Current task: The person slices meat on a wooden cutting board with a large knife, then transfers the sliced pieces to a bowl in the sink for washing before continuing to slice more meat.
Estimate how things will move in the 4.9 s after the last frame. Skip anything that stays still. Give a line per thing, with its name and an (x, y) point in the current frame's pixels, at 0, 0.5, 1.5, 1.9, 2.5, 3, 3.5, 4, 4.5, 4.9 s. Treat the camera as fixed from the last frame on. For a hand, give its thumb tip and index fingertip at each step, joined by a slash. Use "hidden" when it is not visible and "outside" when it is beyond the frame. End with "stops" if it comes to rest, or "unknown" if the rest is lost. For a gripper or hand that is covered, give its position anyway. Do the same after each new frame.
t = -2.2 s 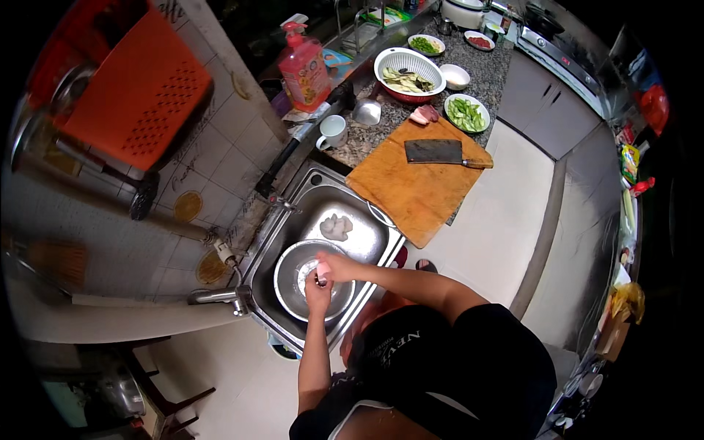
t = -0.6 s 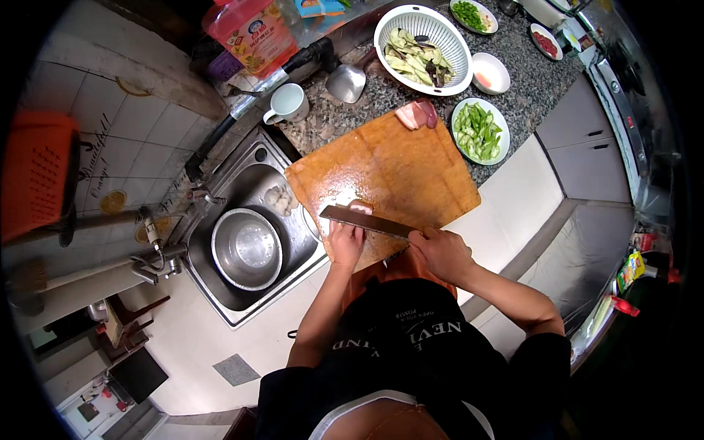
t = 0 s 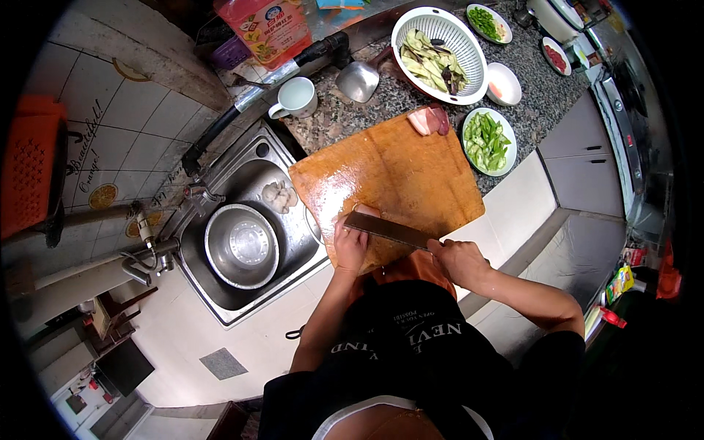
cleaver with wooden handle: (388, 230) (385, 230) (386, 217) (401, 201) (397, 231) (392, 227) (405, 227) (382, 216) (394, 227) (385, 222)
left hand: (365, 230)/(364, 221) (362, 229)/(361, 219) (371, 217)/(356, 203) (360, 210)/(362, 207) (379, 225)/(372, 215) (376, 223)/(373, 217) (372, 223)/(372, 214) stops
right hand: (444, 256)/(441, 250) (418, 260)/(424, 249) (422, 243)/(420, 230) (434, 238)/(434, 227) (429, 261)/(430, 250) (435, 259)/(433, 248) (440, 250)/(437, 240) (423, 240)/(419, 230) (426, 245)/(422, 234) (419, 242)/(415, 231)

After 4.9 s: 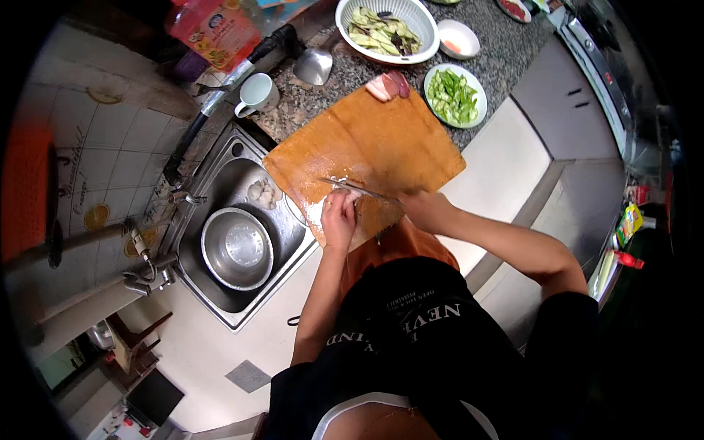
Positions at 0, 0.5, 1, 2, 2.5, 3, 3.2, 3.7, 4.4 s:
cleaver with wooden handle: (361, 190) (333, 176) (346, 170) (396, 140) (397, 157) (405, 163) (407, 177) (411, 195) (396, 162)
fatty pork piece: (351, 196) (349, 194) (329, 187) (326, 195) (326, 195) (326, 195) (326, 195) (326, 195) (341, 194)
trimmed pork skin scrap: hidden hidden hidden (312, 221) (257, 304) (232, 312) hidden hidden hidden
left hand: (349, 200)/(348, 192) (349, 204)/(347, 193) (332, 186)/(322, 177) (293, 220)/(310, 205) (256, 306)/(253, 301) (230, 321)/(232, 316) (219, 315)/(219, 313) (241, 262)/(237, 257) (343, 207)/(330, 202)
right hand: (402, 206)/(397, 197) (377, 201)/(373, 194) (400, 192)/(399, 183) (419, 165)/(423, 166) (416, 173)/(422, 174) (417, 178)/(423, 184) (415, 195)/(420, 199) (417, 214)/(419, 219) (419, 190)/(417, 190)

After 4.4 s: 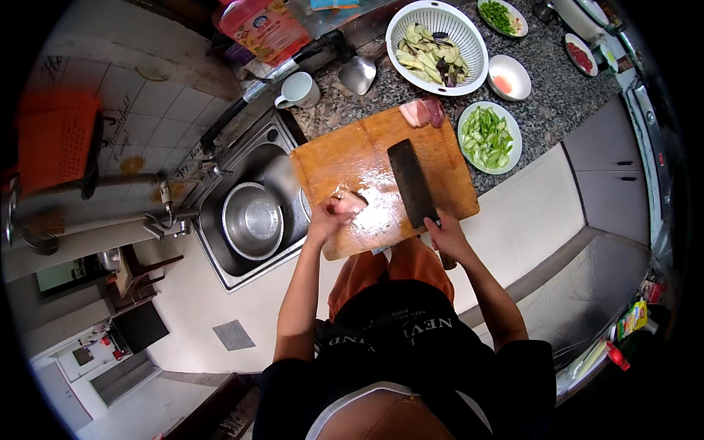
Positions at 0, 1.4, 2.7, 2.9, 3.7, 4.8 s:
cleaver with wooden handle: (412, 187) (390, 211) (373, 169) (420, 159) (413, 190) (414, 205)
fatty pork piece: (350, 203) (370, 203) (372, 194) (372, 194) (362, 204) (386, 199)
small pork chunk: hidden hidden (329, 192) (350, 171) (344, 172) (344, 172)
left hand: (352, 214)/(343, 206) (379, 216)/(368, 205) (343, 193)/(333, 189) (352, 179)/(351, 165) (374, 211)/(359, 201) (393, 217)/(385, 205)
right hand: (426, 220)/(425, 219) (422, 239)/(425, 232) (400, 211)/(404, 201) (434, 209)/(439, 196) (443, 235)/(443, 209) (473, 223)/(454, 204)

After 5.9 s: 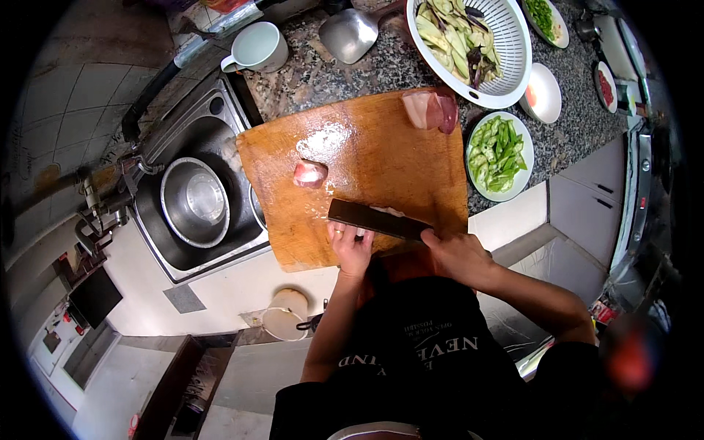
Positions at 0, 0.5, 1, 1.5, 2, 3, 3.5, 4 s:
cleaver with wooden handle: (380, 221) (390, 232) (392, 232) (327, 212) (384, 235) (355, 204) (380, 236) (341, 219)
right hand: (430, 242)/(425, 236) (455, 263)/(451, 254) (447, 259)/(441, 250) (399, 238)/(393, 231) (447, 262)/(444, 255) (422, 237)/(416, 228) (438, 262)/(434, 254) (409, 246)/(404, 241)

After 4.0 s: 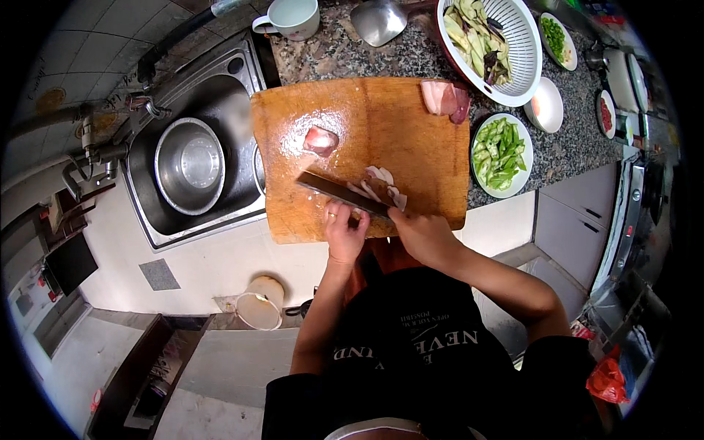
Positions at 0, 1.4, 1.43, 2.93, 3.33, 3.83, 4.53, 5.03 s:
cleaver with wooden handle: (343, 195) (351, 201) (345, 200) (383, 222) (367, 212) (337, 186) (381, 205) (337, 178)
fatty pork piece: (355, 214) (355, 220) (354, 222) (354, 224) (355, 222) (359, 208) (356, 203) (360, 197)
right hand: (408, 230)/(404, 225) (415, 237)/(410, 229) (411, 234)/(407, 226) (431, 250)/(429, 243) (419, 239)/(415, 232) (401, 214)/(396, 205) (432, 234)/(430, 225) (397, 207)/(392, 198)

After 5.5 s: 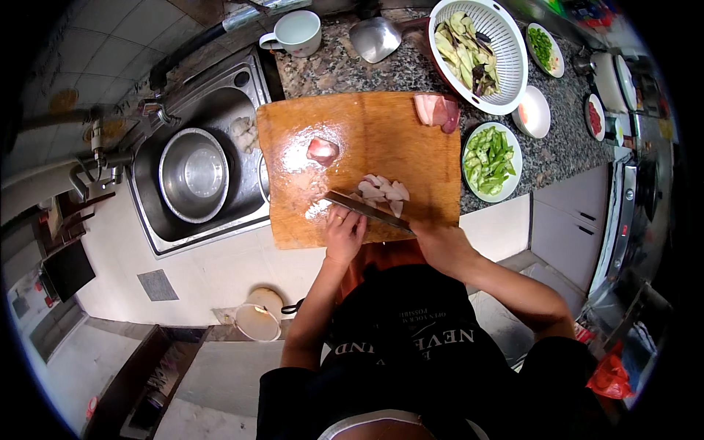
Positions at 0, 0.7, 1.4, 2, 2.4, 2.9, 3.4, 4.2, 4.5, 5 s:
cleaver with wooden handle: (368, 212) (374, 214) (337, 192) (376, 181) (397, 147) (437, 154) (424, 183) (408, 191) (400, 199) (397, 202)
fatty pork piece: (354, 214) (356, 214) (359, 206) (363, 196) (368, 182) (357, 186) hidden hidden hidden hidden
small pork chunk: (322, 151) (322, 151) (322, 151) (322, 151) (322, 151) (322, 151) (322, 151) (322, 147) (328, 159) (328, 194)
pile of thin pork slices: (383, 191) (383, 191) (383, 191) (383, 191) (383, 191) (383, 191) (390, 185) (415, 173) stops
left hand: (362, 217)/(360, 214) (364, 217)/(362, 214) (363, 212)/(362, 209) (325, 160)/(375, 167) (337, 154)/(372, 164) (361, 198)/(348, 176) (376, 192)/(365, 162) (320, 155)/(321, 132) (329, 164)/(329, 148) (328, 203)/(322, 189)
right hand: (421, 235)/(419, 231) (425, 234)/(421, 225) (391, 209)/(382, 195) (420, 226)/(421, 212) (421, 204)/(421, 185) (451, 204)/(449, 195) (436, 228)/(435, 217) (425, 236)/(428, 229) (415, 242)/(420, 235) (414, 254)/(418, 239)

